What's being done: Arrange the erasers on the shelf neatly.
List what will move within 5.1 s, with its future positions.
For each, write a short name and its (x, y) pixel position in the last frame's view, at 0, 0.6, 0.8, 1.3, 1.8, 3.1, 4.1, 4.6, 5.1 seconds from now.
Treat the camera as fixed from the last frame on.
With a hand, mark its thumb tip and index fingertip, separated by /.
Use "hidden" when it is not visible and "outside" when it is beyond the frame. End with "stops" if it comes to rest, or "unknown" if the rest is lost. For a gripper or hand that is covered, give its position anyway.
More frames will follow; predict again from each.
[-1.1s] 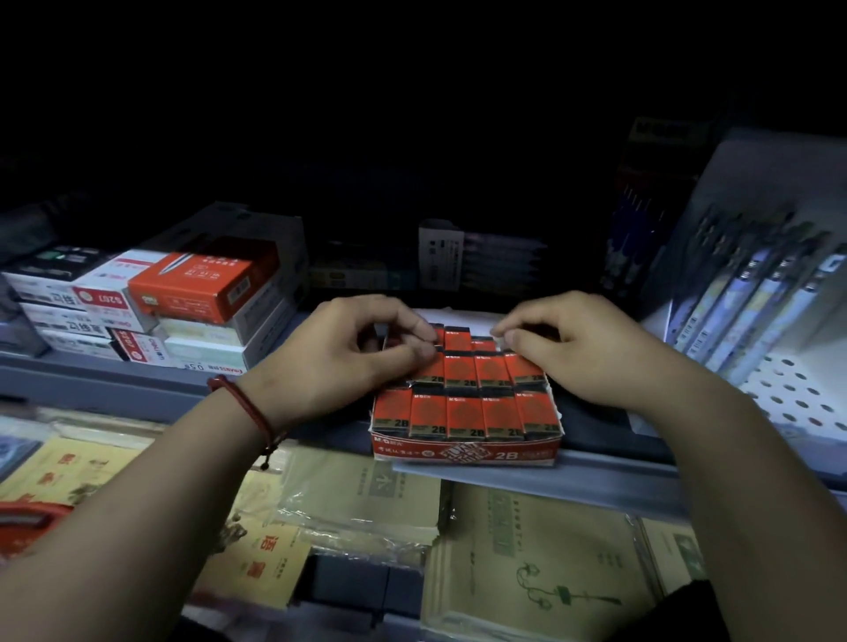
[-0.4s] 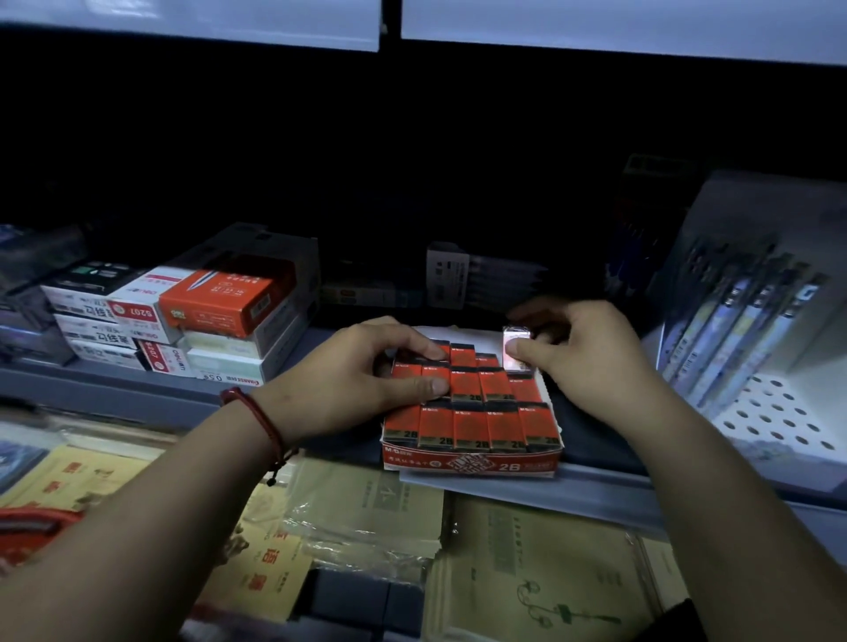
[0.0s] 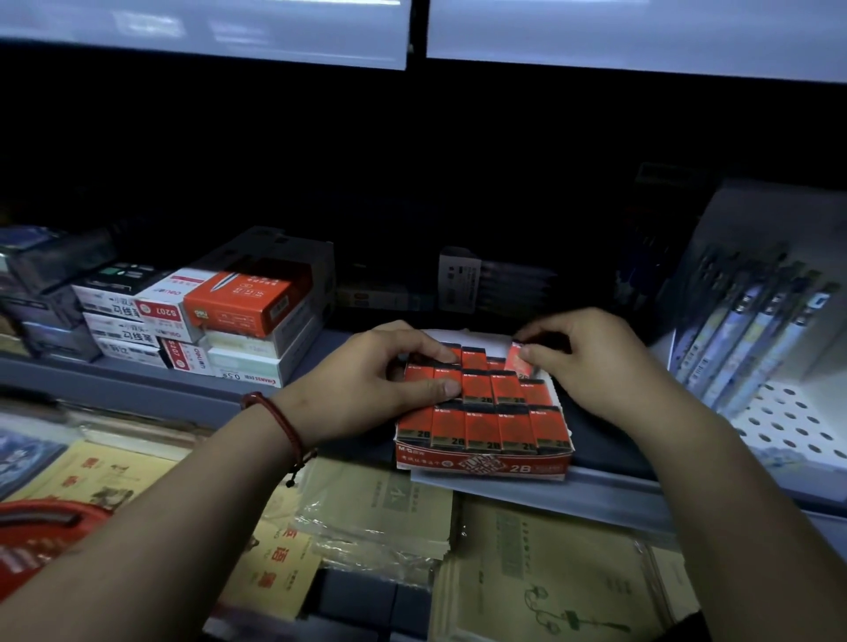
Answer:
orange and black 2B eraser: (476, 387) (476, 387) (476, 387) (476, 387) (476, 387) (476, 387) (476, 387) (467, 382) (523, 385)
left hand: (451, 387)/(455, 356) (450, 388)/(454, 358) (453, 392)/(456, 358) (455, 393)/(463, 359) (454, 393)/(467, 361) (451, 392)/(461, 357) (426, 375)/(436, 346) (436, 382)/(446, 351) (502, 386)/(507, 358)
right hand: (523, 346)/(512, 335) (517, 361)/(504, 363) (515, 351)/(503, 356) (506, 369)/(509, 377) (503, 354)/(512, 339) (518, 344)/(518, 330) (518, 354)/(518, 361) (465, 379)/(460, 359) (518, 374)/(510, 359)

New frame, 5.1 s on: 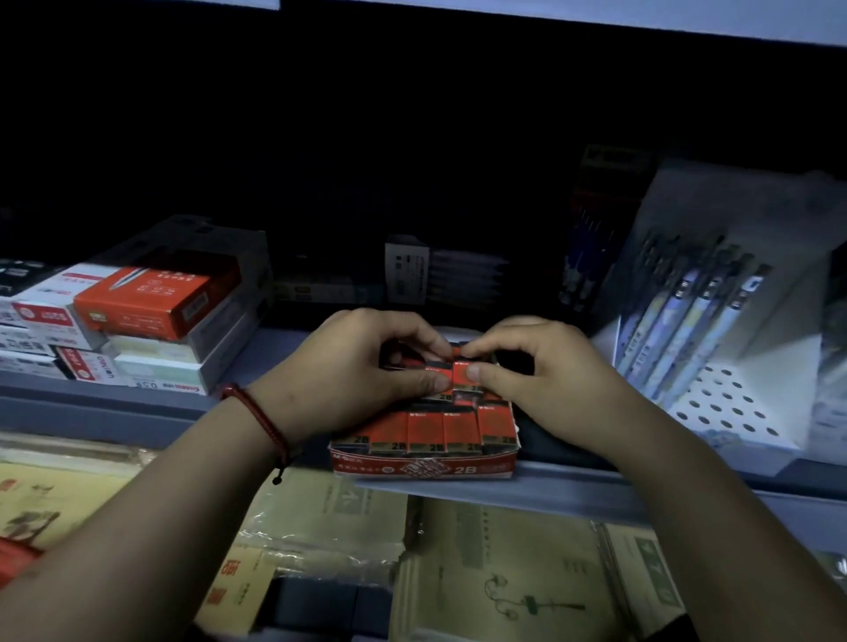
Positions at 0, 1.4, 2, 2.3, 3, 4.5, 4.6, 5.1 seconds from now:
red cardboard display box of erasers: (426, 410) (438, 405) (439, 403) (426, 400) (430, 385) (434, 389) (431, 387) (427, 381)
orange and black 2B eraser: (466, 380) (429, 391) stops
left hand: (447, 382)/(452, 352) (447, 487)/(461, 344) (437, 495)/(447, 329) (400, 498)/(383, 314) (455, 421)/(433, 324) (445, 403)/(419, 314) (396, 322)/(379, 298) (335, 293)/(382, 312)
right hand: (464, 367)/(457, 351) (477, 473)/(465, 366) (471, 494)/(480, 333) (462, 490)/(498, 323) (467, 440)/(493, 320) (463, 443)/(483, 332) (489, 356)/(508, 312) (505, 308)/(487, 322)

